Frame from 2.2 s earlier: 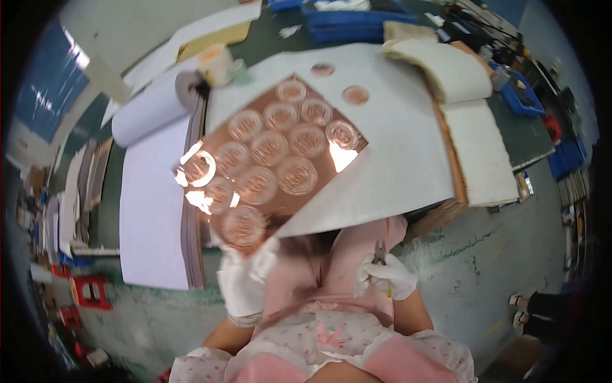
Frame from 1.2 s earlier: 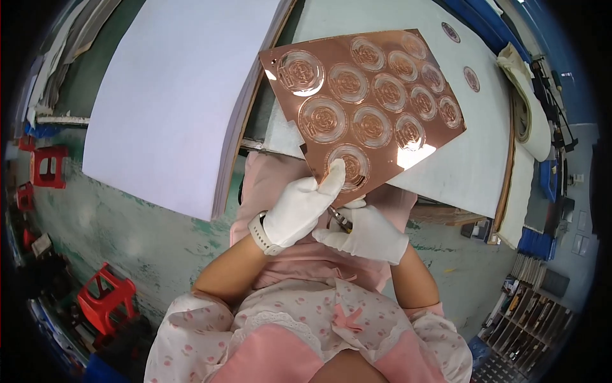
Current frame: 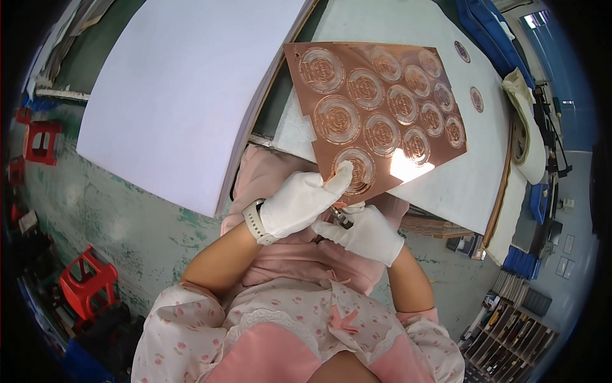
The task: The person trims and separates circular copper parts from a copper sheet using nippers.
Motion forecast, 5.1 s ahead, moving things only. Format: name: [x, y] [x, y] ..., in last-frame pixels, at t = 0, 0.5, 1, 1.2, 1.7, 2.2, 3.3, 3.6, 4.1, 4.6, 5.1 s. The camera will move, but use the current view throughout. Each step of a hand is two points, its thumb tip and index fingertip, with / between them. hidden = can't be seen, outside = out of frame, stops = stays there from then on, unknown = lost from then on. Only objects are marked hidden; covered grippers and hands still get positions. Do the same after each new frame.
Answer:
yellow-handled nippers: [342, 219] [342, 217] [342, 215] [341, 215] [336, 212] [329, 203] [332, 212] [333, 228] [334, 270] [347, 237] [330, 219]
left hand: [322, 194]/[350, 170] [347, 181]/[350, 181] [335, 191]/[352, 170] [341, 188]/[354, 167] [363, 230]/[359, 210] [357, 208]/[354, 207] [336, 161]/[328, 191] [326, 165]/[332, 167] [332, 186]/[325, 213] [308, 179]/[318, 149] [322, 187]/[345, 154]
right hand: [320, 231]/[326, 205] [320, 234]/[326, 208] [323, 231]/[329, 209] [321, 232]/[326, 209] [325, 229]/[328, 221] [320, 228]/[324, 221] [327, 234]/[340, 223] [322, 253]/[332, 239] [322, 279]/[310, 261] [327, 242]/[335, 236] [313, 232]/[322, 219]

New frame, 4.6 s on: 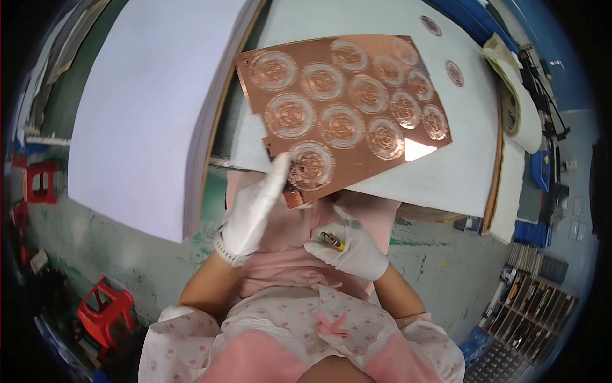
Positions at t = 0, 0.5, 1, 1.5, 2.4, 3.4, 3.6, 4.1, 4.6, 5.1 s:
copper sheet with embossed circles: [344, 108] [343, 105] [346, 104] [345, 104] [349, 106] [329, 140] [326, 144] [369, 103] [377, 107] [368, 108]
yellow-handled nippers: [333, 240] [310, 225] [317, 223] [318, 220] [303, 213] [410, 213] [406, 212] [401, 211] [453, 206] [456, 197]
left hand: [280, 189]/[285, 158] [296, 195]/[311, 159] [302, 192]/[312, 171] [299, 192]/[312, 166] [336, 216]/[334, 209] [279, 257]/[284, 273] [276, 266]/[274, 277] [240, 130]/[247, 160] [407, 199]/[429, 160] [409, 192]/[429, 159]
right hand: [313, 248]/[321, 241] [294, 241]/[304, 225] [301, 243]/[312, 227] [303, 234]/[314, 223] [306, 235]/[304, 228] [394, 205]/[385, 199] [388, 200]/[385, 204] [388, 204]/[382, 199] [445, 191]/[450, 187] [446, 186]/[448, 181]

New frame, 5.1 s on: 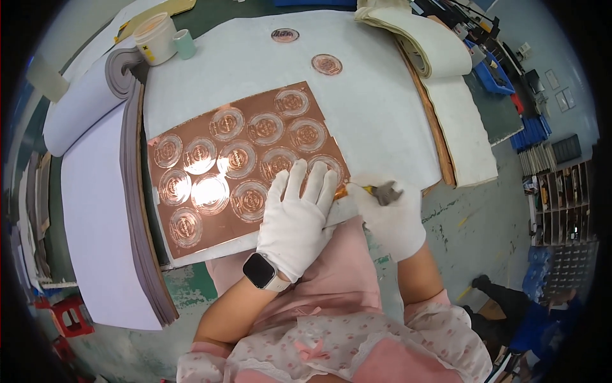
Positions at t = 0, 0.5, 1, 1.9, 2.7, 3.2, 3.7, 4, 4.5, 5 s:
copper sheet with embossed circles: [249, 167] [248, 171] [248, 167] [255, 168] [242, 159] [262, 45] [286, 157] [273, 150] [258, 143] [249, 155]
yellow-handled nippers: [378, 193] [393, 189] [425, 185] [369, 255] [363, 256] [360, 253] [356, 263] [350, 256] [346, 255] [299, 244]
left hand: [334, 212]/[332, 174] [332, 214]/[332, 174] [337, 217]/[328, 178] [350, 220]/[337, 214] [285, 207]/[283, 181] unknown
right hand: [360, 191]/[360, 184] [356, 182]/[356, 176] [399, 180]/[396, 179] [367, 241]/[362, 247] [363, 242]/[355, 246] [356, 245]/[352, 248] [362, 246]/[354, 255] [347, 242]/[335, 253] [336, 249]/[325, 250] [283, 234]/[273, 228]

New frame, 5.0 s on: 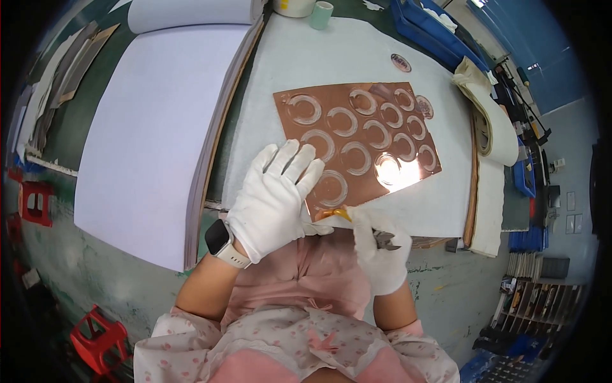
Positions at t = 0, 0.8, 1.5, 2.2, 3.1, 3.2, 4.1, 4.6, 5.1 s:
copper sheet with embossed circles: [358, 143] [359, 142] [365, 135] [367, 138] [346, 149] [346, 149] [346, 147] [364, 150] [363, 151]
yellow-handled nippers: [373, 235] [384, 228] [336, 303] [350, 285] [439, 243] [450, 252] [454, 255] [412, 256] [448, 247]
left hand: [319, 208]/[317, 163] [329, 216]/[319, 168] [388, 189]/[394, 175] [378, 189]/[389, 173] [399, 225]/[411, 192] [401, 225]/[411, 192] [391, 229]/[412, 194] [310, 136]/[297, 126] [369, 160]/[352, 148]
right hand: [361, 221]/[358, 212] [360, 213]/[350, 210] [326, 309]/[306, 308] [341, 284]/[325, 287] [425, 233]/[429, 220] [429, 232]/[433, 220] [453, 245]/[448, 239] [407, 244]/[402, 232] [454, 236]/[439, 231]

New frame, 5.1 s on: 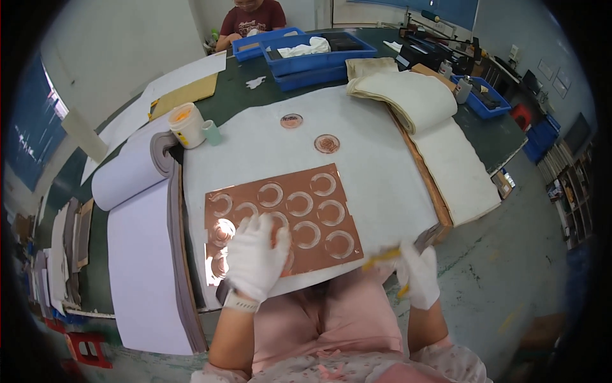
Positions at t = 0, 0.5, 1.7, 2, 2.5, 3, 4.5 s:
copper sheet with embossed circles: [281, 225] [284, 227] [281, 227] [281, 241] [166, 162] [136, 279] [133, 283]
yellow-handled nippers: [406, 254] [349, 157] [387, 152] [383, 151] [383, 149] [374, 147] [380, 150]
left hand: [286, 231]/[271, 228] [345, 186]/[323, 159] [304, 173]/[290, 171] [288, 189]/[276, 186] [114, 126]/[117, 140] [97, 246]/[101, 266] [171, 298]/[157, 291]
right hand: [405, 241]/[387, 246] [334, 153]/[347, 159] [399, 134]/[385, 139] [397, 132]/[384, 137] [393, 133]/[382, 136] [386, 130]/[375, 133] [387, 131]/[377, 134]

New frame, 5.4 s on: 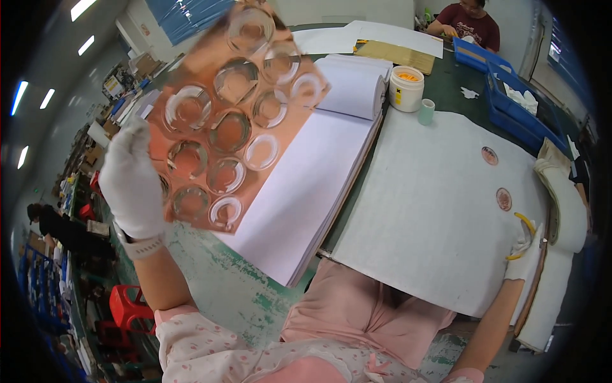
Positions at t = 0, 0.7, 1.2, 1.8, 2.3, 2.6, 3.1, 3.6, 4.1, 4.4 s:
copper sheet with embossed circles: [229, 124] [294, 171] [295, 171] [365, 132] stops
yellow-handled nippers: [526, 235] [525, 239] [523, 238] [518, 229] [510, 218] [499, 204] [489, 225] [504, 208] [509, 221] [514, 233]
copper sheet with embossed circles: hidden hidden hidden hidden hidden [521, 314] [521, 314] [554, 293] hidden [591, 187]
off-white interleaving paper sheet: [548, 295] [548, 295] [548, 295] [548, 295] [549, 298] [552, 300] [573, 247] [581, 247] stops
left hand: [142, 128]/[139, 120] [247, 150]/[246, 161] [253, 145]/[244, 141] [375, 140]/[377, 110] [527, 320]/[533, 306] [532, 312]/[531, 302] [562, 260]/[575, 254] [535, 315]/[540, 310] unknown
right hand: [541, 224]/[533, 220] [541, 225]/[532, 221] [540, 227]/[533, 224] [532, 211]/[513, 216] [526, 201]/[512, 207] [511, 189]/[498, 200] [518, 192]/[506, 197] [519, 188]/[503, 200] [526, 202]/[514, 206] [533, 219]/[523, 225]

